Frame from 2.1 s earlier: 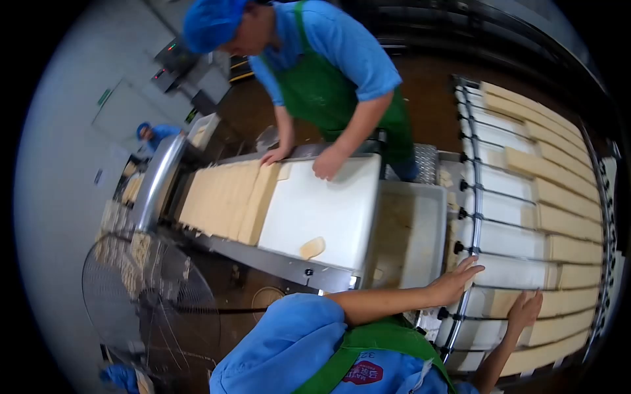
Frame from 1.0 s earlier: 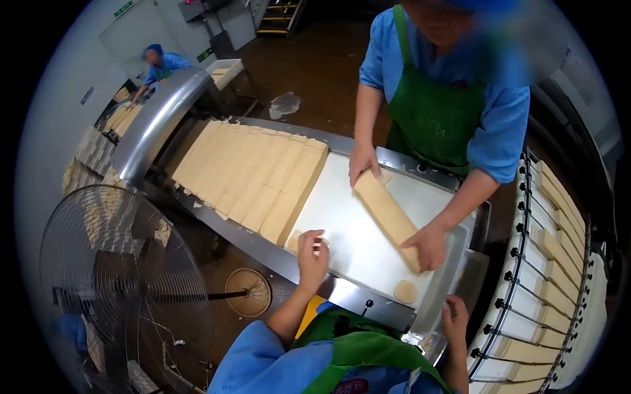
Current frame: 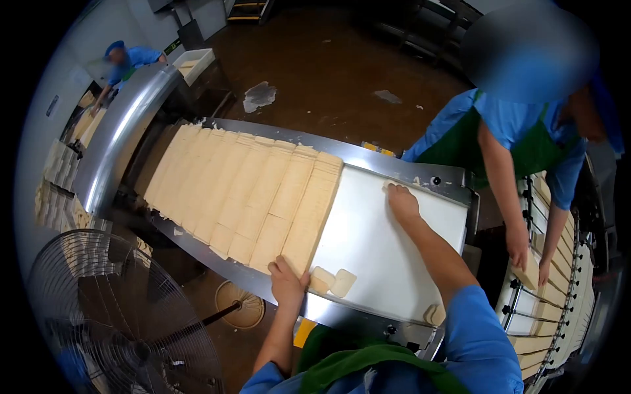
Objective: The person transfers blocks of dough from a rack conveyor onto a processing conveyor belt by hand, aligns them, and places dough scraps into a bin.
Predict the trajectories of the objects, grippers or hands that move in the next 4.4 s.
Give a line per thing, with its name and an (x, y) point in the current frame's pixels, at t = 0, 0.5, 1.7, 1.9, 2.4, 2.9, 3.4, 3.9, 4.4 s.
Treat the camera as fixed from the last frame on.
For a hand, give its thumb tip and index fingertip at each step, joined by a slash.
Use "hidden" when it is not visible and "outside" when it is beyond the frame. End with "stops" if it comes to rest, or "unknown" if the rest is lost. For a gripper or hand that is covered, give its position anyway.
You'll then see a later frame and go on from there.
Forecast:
long layered dough block: (314, 212) (315, 222) (429, 255) (461, 280) (488, 312) (485, 308) (486, 310) (479, 309) (479, 309)
flat square dough scrap: (390, 188) (321, 195) (476, 269) (511, 300) (523, 323) (529, 323) (536, 323) (536, 320) hidden
rounded dough scrap: hidden hidden hidden hidden hidden hidden hidden (509, 320) (470, 326)
left hand: (307, 274)/(281, 258) (314, 273)/(287, 256) (436, 302)/(435, 278) (476, 319)/(489, 295) (514, 338)/(529, 318) (511, 337)/(524, 326) (518, 330)/(529, 324) (504, 324)/(517, 310) (471, 331)/(478, 311)
right hand: (389, 196)/(390, 187) (332, 180)/(340, 169) (494, 254)/(505, 258) (528, 292)/(532, 299) (540, 324)/(534, 328) (541, 324)/(539, 327) (539, 323)/(541, 329) (539, 323)/(541, 321) (520, 325)/(529, 317)

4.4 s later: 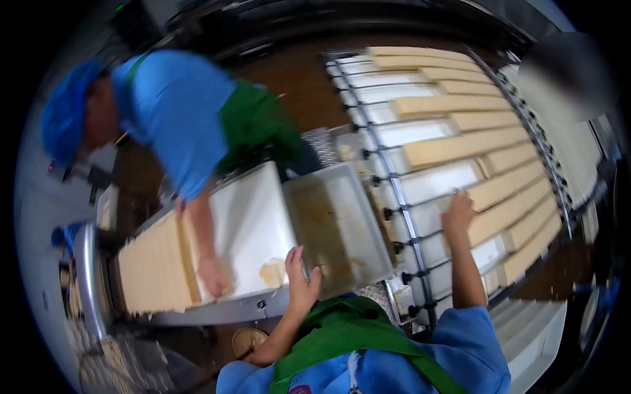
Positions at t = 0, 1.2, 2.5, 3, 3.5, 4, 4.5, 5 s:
long layered dough block: (175, 261) (158, 256) (331, 204) (444, 181) (464, 174) (453, 176) (470, 166) (470, 166)
long layered dough block: hidden (186, 252) (186, 252) (186, 252) (186, 252) (186, 252) (186, 252) (203, 249)
pale dough end scrap: hidden hidden hidden hidden (417, 193) (398, 199) hidden hidden
left hand: (315, 270)/(300, 248) (199, 284)/(180, 284) (294, 246)/(275, 218) (393, 209)/(391, 175) (419, 199)/(421, 175) (393, 209)/(395, 190) (250, 273)/(231, 269) (218, 293)/(194, 295)
right hand: (453, 208)/(458, 191) (182, 234)/(182, 215) (373, 176)/(405, 174) (467, 164)/(472, 172) (481, 162)/(489, 164) (469, 161)/(485, 160) (415, 178)/(424, 163) (267, 233)/(266, 218)

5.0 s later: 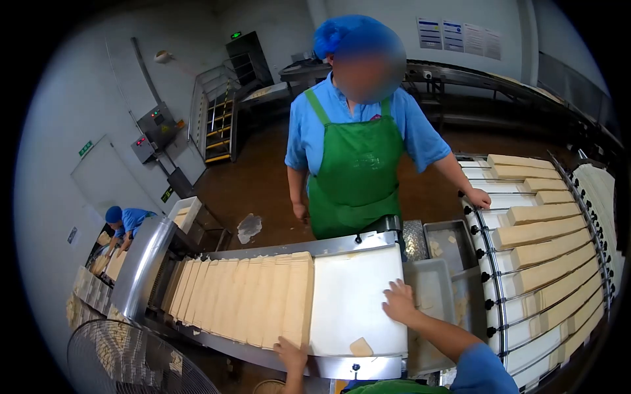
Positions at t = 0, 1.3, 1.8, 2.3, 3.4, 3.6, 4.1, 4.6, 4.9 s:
long layered dough block: (299, 300) (345, 307) (392, 306) (516, 342) (553, 343) (543, 346) (561, 335) stops
long layered dough block: hidden hidden hidden hidden hidden hidden (316, 312) (301, 308) (292, 299)
small dough scrap: hidden hidden hidden hidden (531, 360) (523, 348) (419, 341) hidden hidden
left hand: (305, 346)/(277, 339) (333, 344)/(312, 328) (364, 342)/(345, 324) (479, 362)/(494, 333) (525, 360)/(540, 347) (515, 352)/(529, 335) (423, 343)/(415, 327) (309, 345)/(283, 341) (313, 339)/(288, 331)
right hand: (384, 305)/(386, 292) (351, 270)/(370, 257) (411, 278)/(436, 269) (546, 324)/(551, 332) (569, 321)/(579, 317) (557, 324)/(567, 316) (510, 319)/(516, 305) (391, 327)/(389, 319) (334, 310)/(336, 294)

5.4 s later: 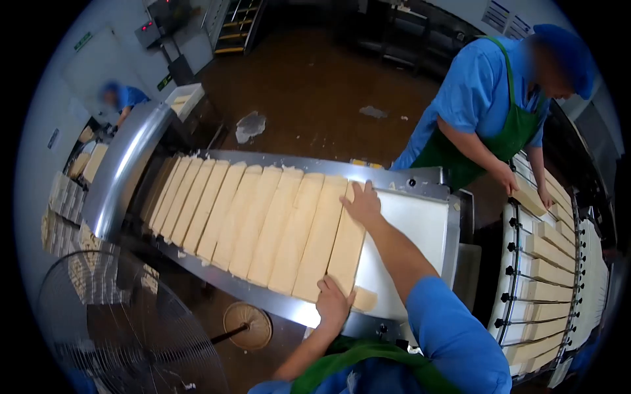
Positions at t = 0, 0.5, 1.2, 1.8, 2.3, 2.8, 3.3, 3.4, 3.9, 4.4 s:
long layered dough block: (347, 241) (421, 262) (517, 379) (523, 375) (520, 372) (546, 364) hidden hidden hidden hidden
left hand: (355, 293)/(327, 280) (392, 297)/(373, 271) (473, 386)/(481, 386) (484, 389)/(489, 390) (493, 381)/(495, 380) (481, 325)/(486, 315) (343, 300)/(314, 295) (340, 297)/(310, 289) (356, 292)/(327, 277) (360, 296)/(334, 276)
right hand: (344, 198)/(357, 182) (429, 231)/(453, 225) (522, 369)/(519, 372) (529, 364)/(528, 366) (530, 358)/(535, 358) (528, 319)/(530, 313) (474, 297)/(470, 293) (453, 292)/(451, 288) (369, 231)/(380, 212) (361, 205)/(377, 192)

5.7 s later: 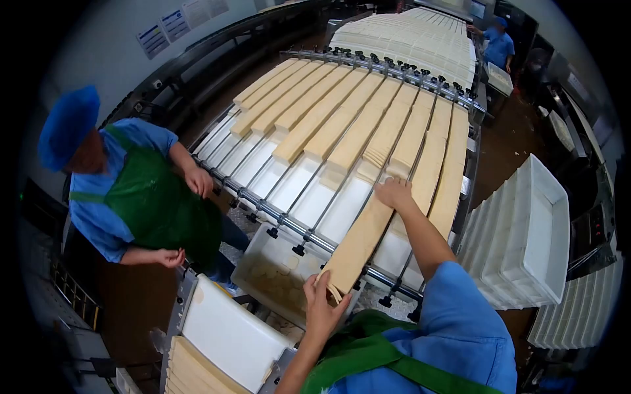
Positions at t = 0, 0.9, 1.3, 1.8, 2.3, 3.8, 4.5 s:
long layered dough block: (359, 241) (379, 200) stops
long layered dough block: hidden hidden (201, 384) (201, 384) (200, 376) (277, 277) (338, 207)
thin dough scrap: (333, 292) (342, 256) (273, 293) hidden hidden hidden hidden
left hand: (348, 296)/(328, 272) (348, 268)/(336, 246) (293, 301)/(274, 289) (242, 381)/(230, 386) (242, 389)/outside (267, 320)/(237, 308) (323, 258)/(299, 236)
right hand: (379, 185)/(390, 182) (356, 244)/(347, 233) (349, 254)/(344, 252) (324, 261)/(317, 259) (222, 353)/(212, 349) (302, 222)/(327, 209) (362, 162)/(370, 158)

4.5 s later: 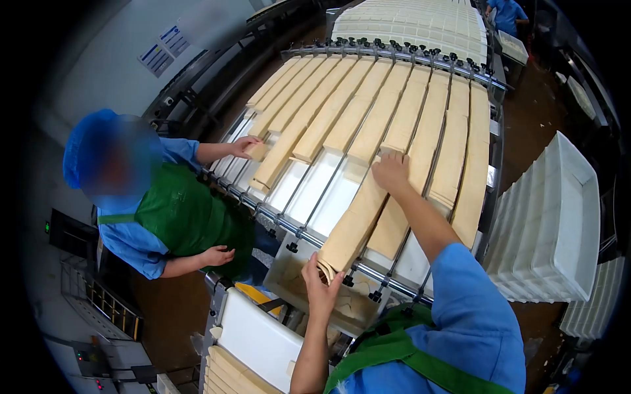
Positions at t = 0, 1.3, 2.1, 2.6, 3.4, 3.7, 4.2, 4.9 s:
long layered dough block: (355, 219) (371, 191) (371, 191) (371, 191) (371, 191) hidden hidden hidden
long layered dough block: hidden outside (234, 392) (227, 390) (230, 381) (235, 374) (249, 332) (295, 200)
left hand: (341, 274)/(314, 254) (300, 360)/(299, 356) outside outside (273, 389)/outside (276, 389)/(258, 390) (272, 361)/(250, 358) (283, 243)/(272, 227)
right hand: (377, 164)/(386, 158) (320, 296)/(313, 289) (286, 392)/(284, 388) (256, 393)/(254, 391) (215, 364)/(208, 350) (220, 349)/(216, 332) (244, 302)/(254, 279) (319, 166)/(328, 147)

